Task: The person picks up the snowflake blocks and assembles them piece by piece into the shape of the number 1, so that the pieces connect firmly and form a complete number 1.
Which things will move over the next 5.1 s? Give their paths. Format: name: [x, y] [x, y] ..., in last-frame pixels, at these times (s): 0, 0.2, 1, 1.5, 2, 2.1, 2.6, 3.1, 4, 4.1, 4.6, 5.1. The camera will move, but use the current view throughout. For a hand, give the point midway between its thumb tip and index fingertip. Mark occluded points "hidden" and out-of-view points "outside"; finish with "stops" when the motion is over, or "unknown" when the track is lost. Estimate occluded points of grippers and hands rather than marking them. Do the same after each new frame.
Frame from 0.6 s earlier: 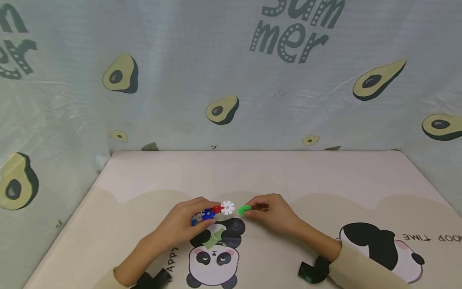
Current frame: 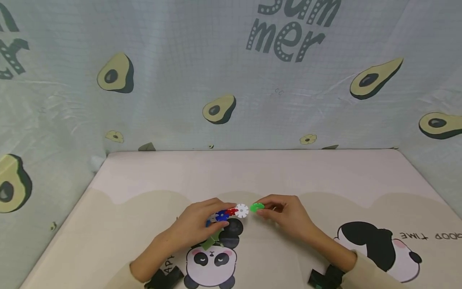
multicolored snowflake block chain: [222, 216] [225, 216] [228, 219] [228, 220] [229, 221] [229, 222] [230, 224] [231, 224] [231, 222] [234, 222] [237, 223] [242, 225]
green snowflake block: [257, 207] [257, 209] [256, 211] [257, 215] [257, 218] [257, 218] [257, 219] [257, 221] [259, 209] [261, 207] [262, 198] [262, 192]
left hand: [229, 215] [232, 215] [236, 217] [235, 217] [236, 219] [236, 219] [237, 220] [237, 222] [239, 217] [239, 216] [243, 214] [251, 213]
right hand: [252, 210] [253, 210] [252, 214] [252, 218] [251, 221] [251, 221] [252, 223] [252, 224] [255, 211] [256, 210] [258, 195] [257, 191]

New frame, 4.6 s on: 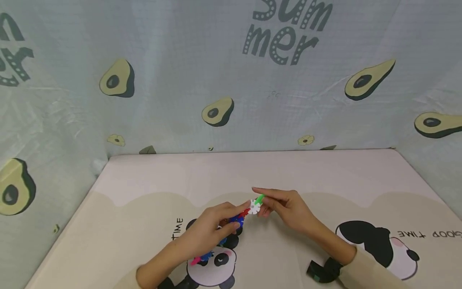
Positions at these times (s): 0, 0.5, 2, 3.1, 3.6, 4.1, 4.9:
multicolored snowflake block chain: [235, 222] [240, 225] [255, 217] [272, 198] [278, 193] stops
green snowflake block: [260, 198] [260, 192] [269, 179] [274, 164] stops
left hand: [242, 214] [249, 213] [245, 224] [269, 208] [275, 202] [276, 202] [278, 205]
right hand: [256, 195] [255, 191] [259, 184] [269, 165] [272, 166] stops

